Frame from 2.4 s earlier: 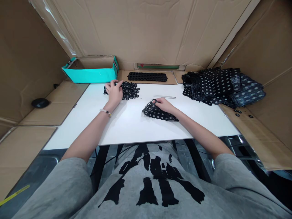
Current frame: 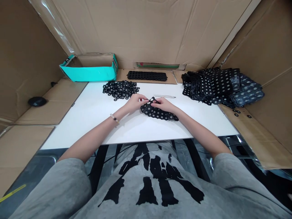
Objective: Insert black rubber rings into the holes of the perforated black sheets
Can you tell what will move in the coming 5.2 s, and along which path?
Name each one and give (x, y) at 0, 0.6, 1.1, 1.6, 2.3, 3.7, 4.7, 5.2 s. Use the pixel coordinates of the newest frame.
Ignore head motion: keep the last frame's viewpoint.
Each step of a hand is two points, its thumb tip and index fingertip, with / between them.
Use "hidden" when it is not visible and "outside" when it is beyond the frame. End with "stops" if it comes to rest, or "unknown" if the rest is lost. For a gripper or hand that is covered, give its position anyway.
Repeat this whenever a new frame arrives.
small black rubber ring: hidden hidden (137, 127) hidden hidden hidden (159, 149) (143, 95)
left hand: (149, 102)/(149, 103) (138, 93)/(139, 90) (150, 104)/(149, 102) (148, 101)/(148, 102) (149, 101)/(146, 101) (149, 103)/(149, 103) stops
right hand: (150, 104)/(153, 107) (151, 102)/(155, 105) (152, 106)/(150, 105) (151, 106)/(150, 105) (151, 106)/(152, 106) (161, 155)/(152, 156) (155, 141)/(150, 138) (145, 97)/(144, 97)

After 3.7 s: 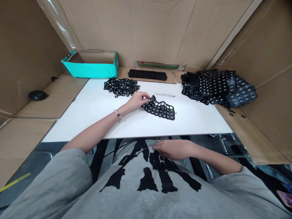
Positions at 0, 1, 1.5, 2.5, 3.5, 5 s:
perforated black rubber sheet: (158, 109) (159, 109) (158, 110) (155, 107) (151, 103) (153, 105)
small black rubber ring: hidden (158, 145) (144, 92) hidden hidden hidden
left hand: (150, 100)/(150, 101) (149, 101)/(149, 101) (149, 100)/(148, 101) (144, 93)/(143, 95) (139, 89)/(139, 90) (144, 94)/(146, 91)
right hand: (160, 150)/(151, 151) (154, 138)/(149, 135) (146, 94)/(145, 95) (148, 98)/(152, 97) (151, 96)/(157, 94) (150, 98)/(152, 99)

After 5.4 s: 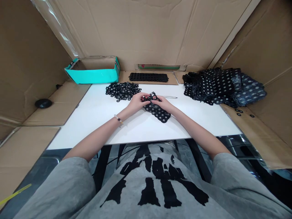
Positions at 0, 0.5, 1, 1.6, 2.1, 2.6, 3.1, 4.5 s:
left hand: (150, 102)/(150, 97) (149, 100)/(149, 97) (120, 83)/(122, 84) (152, 101)/(149, 101) unknown
right hand: (151, 101)/(151, 101) (150, 102)/(148, 100) (150, 103)/(153, 103) (151, 100)/(150, 102) (151, 104)/(154, 106) (154, 104)/(155, 105) (152, 105)/(153, 105) (150, 104)/(151, 103)

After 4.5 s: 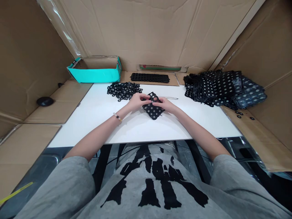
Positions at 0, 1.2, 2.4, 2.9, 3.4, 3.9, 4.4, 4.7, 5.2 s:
perforated black rubber sheet: (153, 106) (149, 104) (147, 103) (150, 104) (150, 102) (148, 102) stops
left hand: (151, 101)/(150, 100) (141, 90)/(139, 92) (130, 83)/(129, 86) (151, 101)/(150, 100) (150, 98)/(149, 99) (135, 87)/(135, 88) (133, 86)/(133, 88) (152, 104)/(150, 101) (137, 86)/(136, 89)

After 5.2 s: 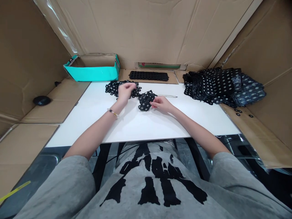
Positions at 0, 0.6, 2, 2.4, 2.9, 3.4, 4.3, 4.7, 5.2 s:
left hand: (136, 84)/(135, 87) (147, 98)/(146, 96) (141, 94)/(140, 94) (152, 103)/(149, 103) (127, 81)/(126, 85) (150, 101)/(148, 98) unknown
right hand: (148, 104)/(154, 106) (149, 99)/(155, 101) (152, 103)/(154, 98) (152, 102)/(154, 99) (154, 102)/(156, 98) (153, 102)/(155, 96) (156, 105)/(154, 96) stops

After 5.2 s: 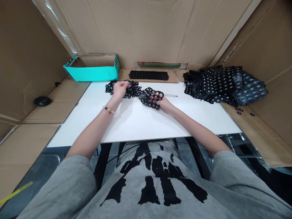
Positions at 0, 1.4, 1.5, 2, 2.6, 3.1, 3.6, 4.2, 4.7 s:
left hand: (131, 81)/(131, 86) (151, 103)/(150, 101) (152, 104)/(151, 101) (155, 103)/(152, 101) (153, 105)/(152, 103) (145, 93)/(144, 94) (131, 87)/(131, 88) (147, 96)/(146, 95) (132, 88)/(132, 86)
right hand: (156, 104)/(154, 96) (151, 98)/(151, 99) (150, 100)/(152, 99) (154, 99)/(157, 95) (150, 100)/(155, 99) (152, 102)/(156, 98) (155, 99)/(159, 95) (153, 102)/(156, 98) (157, 101)/(161, 95)

